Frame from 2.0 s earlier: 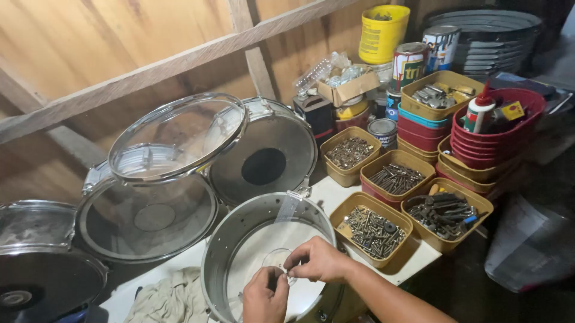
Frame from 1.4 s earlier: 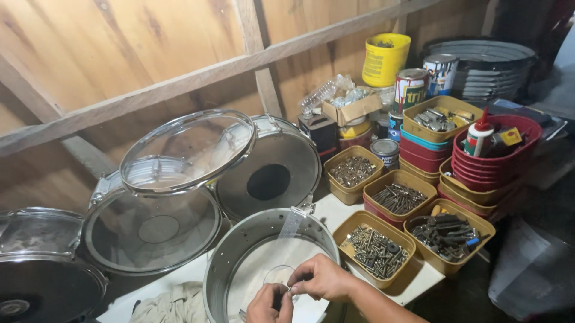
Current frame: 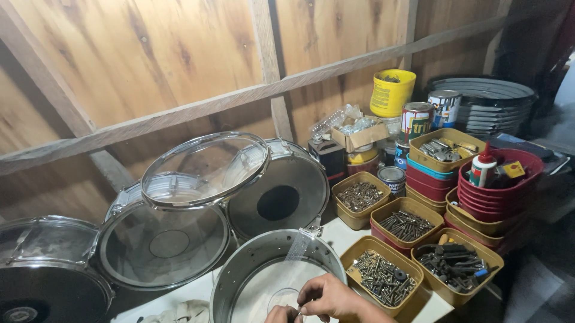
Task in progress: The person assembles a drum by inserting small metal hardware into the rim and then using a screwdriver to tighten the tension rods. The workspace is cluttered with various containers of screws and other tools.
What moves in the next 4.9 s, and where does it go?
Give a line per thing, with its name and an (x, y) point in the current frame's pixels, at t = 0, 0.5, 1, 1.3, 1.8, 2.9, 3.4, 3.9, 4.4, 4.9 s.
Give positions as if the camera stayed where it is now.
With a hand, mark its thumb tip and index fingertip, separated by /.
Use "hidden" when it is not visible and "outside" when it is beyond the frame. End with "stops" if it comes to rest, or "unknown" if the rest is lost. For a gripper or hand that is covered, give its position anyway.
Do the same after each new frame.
left hand: (299, 315)/(297, 320) (297, 314)/(297, 317) (297, 316)/(295, 317) (298, 315)/(296, 317) (297, 317)/(296, 319) (299, 318)/(297, 320) (296, 318)/(298, 322) (299, 319)/(301, 321) (298, 317)/outside (294, 311)/outside
right hand: (302, 311)/(300, 304) (300, 309)/(300, 303) (299, 310)/(300, 303) (299, 311)/(300, 304) (297, 311)/(297, 312) (296, 305)/(310, 316) (296, 307)/(304, 316) (296, 308)/(308, 318) (297, 306)/(309, 316) (298, 306)/(306, 312)

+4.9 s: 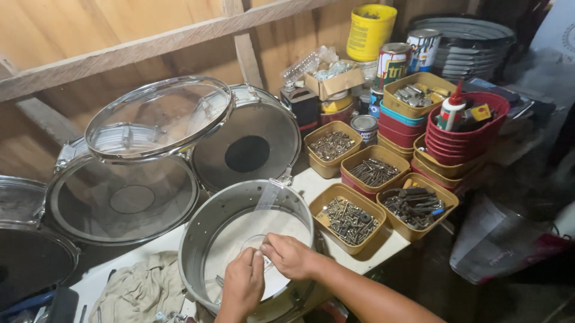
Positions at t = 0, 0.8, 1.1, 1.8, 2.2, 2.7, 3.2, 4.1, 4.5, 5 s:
small chrome drum fitting: hidden hidden hidden hidden hidden hidden hidden (281, 275) (252, 279) (224, 296)
small silver screw: (261, 249) (266, 254) (270, 250) (343, 237) (356, 210) hidden hidden hidden hidden hidden
short steel bolt: hidden hidden hidden hidden hidden hidden hidden (312, 222) (323, 220) (364, 213)
left hand: (259, 252)/(256, 269) (257, 252)/(256, 266) (255, 264)/(257, 265) (261, 263)/(259, 269) (285, 253)/(284, 249) (287, 246)/(282, 244) (281, 249)/(278, 245) (283, 244)/(282, 242) (251, 252)/(248, 254) (217, 261)/(221, 260)
right hand: (262, 247)/(271, 252) (272, 252)/(267, 251) (274, 251)/(272, 247) (345, 243)/(338, 236) (356, 212)/(353, 212) (334, 211)/(331, 213) (326, 217)/(322, 218) (313, 224)/(310, 222) (323, 222)/(321, 219) (366, 213)/(365, 214)

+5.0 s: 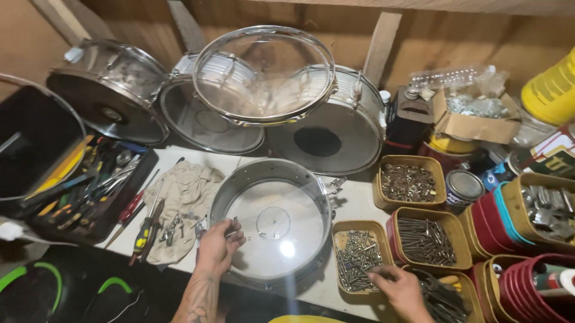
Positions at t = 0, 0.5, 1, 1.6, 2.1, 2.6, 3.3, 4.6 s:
small chrome drum fitting: (232, 231) (199, 228) (189, 218) stops
short steel bolt: (370, 274) (376, 279) (380, 278) (352, 266) (289, 228) (284, 235) (290, 228) (293, 236)
left hand: (228, 221)/(232, 222) (208, 235)/(206, 234) (234, 244)/(231, 239) (282, 253)/(283, 256) (269, 237)/(267, 237) (268, 232)/(268, 234) (265, 229)/(269, 229) (276, 233)/(280, 232)
right hand: (370, 276)/(370, 274) (376, 282)/(375, 277) (378, 281)/(378, 277) (351, 268)/(354, 263) (287, 229)/(291, 228) (281, 236)/(286, 234) (288, 231)/(291, 226) (296, 239)/(297, 235)

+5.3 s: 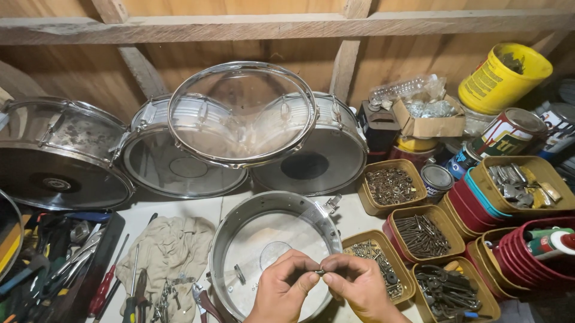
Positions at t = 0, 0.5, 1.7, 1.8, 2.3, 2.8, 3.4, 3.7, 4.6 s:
short steel bolt: (321, 272) (324, 272) (322, 270) (322, 272) (324, 277) (324, 283) (325, 291) (328, 297) hidden
small metal nut: (318, 272) (321, 272) (318, 272) (319, 273) (321, 280) (318, 272) (322, 288) (324, 294) hidden
left hand: (318, 273)/(319, 272) (321, 274)/(322, 272) (319, 273)/(318, 270) (318, 275)/(318, 270) (321, 282)/(324, 276) (315, 275)/(317, 273) (322, 288)/(330, 292) (325, 293)/(329, 302) (326, 297)/(320, 301)
right hand: (325, 277)/(326, 273) (326, 276)/(326, 268) (325, 274)/(324, 267) (326, 275)/(324, 268) (328, 272)/(328, 285) (336, 269)/(329, 280) (325, 300)/(323, 283) (327, 303)/(327, 291) (325, 299)/(323, 303)

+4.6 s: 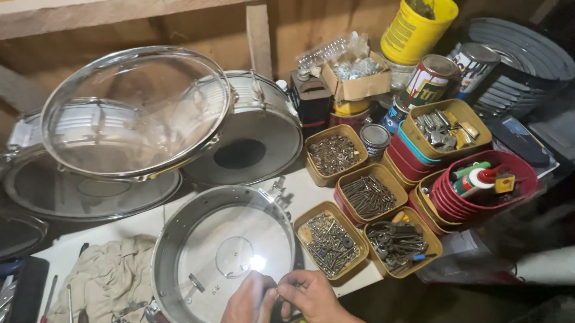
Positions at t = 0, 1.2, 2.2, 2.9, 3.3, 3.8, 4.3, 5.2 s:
small metal nut: hidden hidden (239, 277) (275, 266) (270, 270) (271, 271) (268, 273) hidden
small steel screw: hidden hidden (323, 220) (285, 262) (281, 266) (281, 266) (277, 269) (256, 256)
left hand: (275, 288)/(273, 291) (253, 288)/(253, 296) (240, 280)/(240, 278) (277, 272)/(275, 264) (273, 273)/(271, 264) (273, 276)/(269, 272) (267, 279)/(264, 273) (254, 262)/(243, 267)
right hand: (277, 288)/(277, 292) (316, 238)/(312, 235) (323, 222)/(321, 220) (288, 263)/(293, 254) (284, 267)/(291, 258) (281, 270)/(282, 252) (280, 272)/(280, 251) (257, 253)/(260, 247)

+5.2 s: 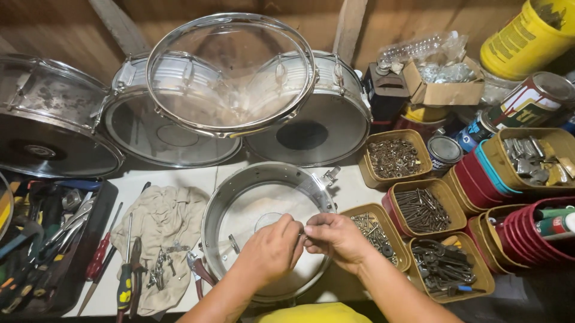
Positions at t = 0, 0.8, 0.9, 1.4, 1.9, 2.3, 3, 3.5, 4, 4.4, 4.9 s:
small metal nut: hidden (295, 225) (295, 228) (293, 243) hidden hidden hidden hidden hidden hidden hidden
small steel screw: (304, 233) (300, 225) (303, 230) (333, 248) (410, 239) hidden hidden hidden hidden hidden hidden
left hand: (305, 238)/(293, 240) (290, 219)/(288, 236) (288, 223)/(292, 237) (290, 243)/(292, 249) (285, 259)/(283, 275) (284, 259)/(278, 279) (287, 258)/(286, 262) (290, 259)/(288, 263) (289, 258)/(287, 263) (292, 254)/(289, 268) (296, 256)/(291, 270)
right hand: (306, 231)/(309, 226) (301, 229)/(306, 216) (306, 237)/(310, 216) (336, 253)/(336, 229) (411, 241)/(414, 233) (394, 248)/(392, 247) (370, 262)/(368, 262) (373, 261)/(370, 261) (375, 239)/(374, 240) (377, 234)/(373, 234) (374, 235)/(367, 231)

